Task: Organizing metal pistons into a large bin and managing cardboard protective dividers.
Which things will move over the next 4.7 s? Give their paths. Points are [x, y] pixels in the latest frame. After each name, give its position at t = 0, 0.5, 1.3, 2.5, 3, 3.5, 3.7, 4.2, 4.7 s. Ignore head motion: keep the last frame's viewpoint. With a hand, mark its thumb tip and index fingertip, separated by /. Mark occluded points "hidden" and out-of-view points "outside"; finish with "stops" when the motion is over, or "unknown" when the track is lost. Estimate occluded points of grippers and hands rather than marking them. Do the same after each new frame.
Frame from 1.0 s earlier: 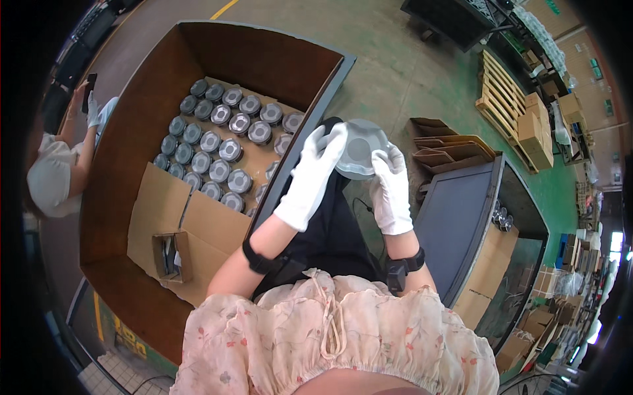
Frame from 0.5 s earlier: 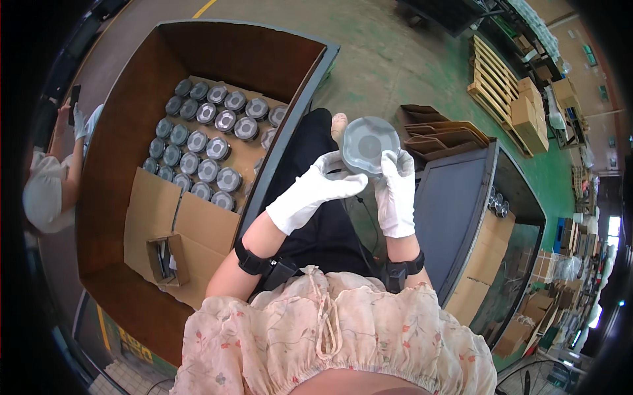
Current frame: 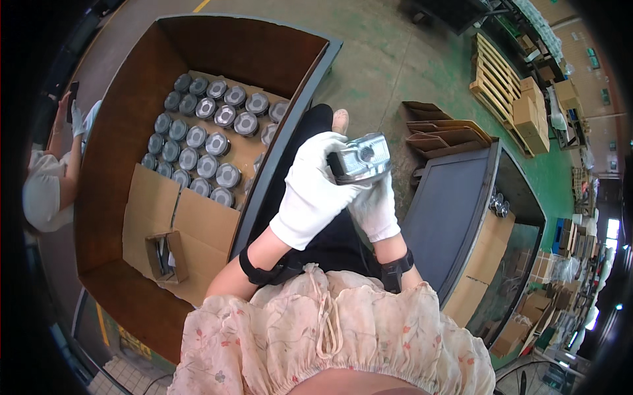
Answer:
silver metal piston: [361, 159] [364, 164] [357, 161] [353, 160] [343, 162] [357, 161] [357, 159] [363, 182] [352, 177]
left hand: [359, 182]/[343, 145] [345, 187]/[345, 157] [343, 185]/[339, 149] [352, 181]/[335, 149] [341, 180]/[328, 149] [324, 176]/[322, 149] [326, 162]/[312, 144] [366, 205]/[350, 154] [358, 201]/[331, 150]
right hand: [386, 162]/[359, 148] [400, 158]/[366, 145] [390, 158]/[356, 147] [397, 159]/[362, 144] [382, 164]/[356, 149] [336, 176]/[377, 149] [345, 176]/[372, 148] [394, 152]/[363, 141] [391, 149]/[363, 133]

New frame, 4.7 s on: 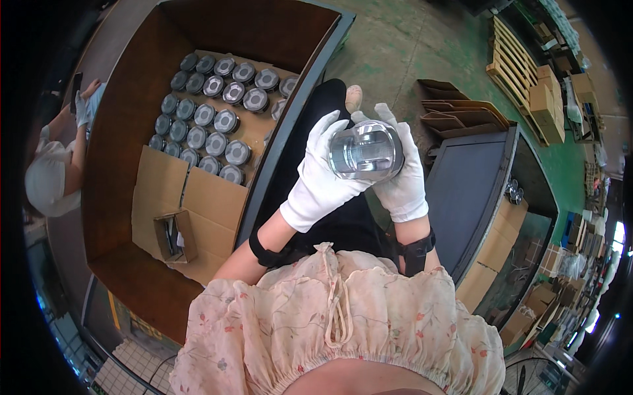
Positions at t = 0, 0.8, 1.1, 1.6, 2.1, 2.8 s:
silver metal piston: [366, 152] [362, 150] [354, 166] [97, 239] [201, 202] [199, 192]
left hand: [371, 179]/[343, 124] [376, 174]/[344, 125] [363, 181]/[350, 139] [189, 192]/[162, 176] [235, 206]/[220, 201] [250, 149]/[221, 147]
right hand: [407, 125]/[378, 107] [382, 138]/[358, 131] [375, 145]/[350, 137] [252, 153]/[244, 129] [257, 161]/[253, 149] [256, 165]/[252, 151]

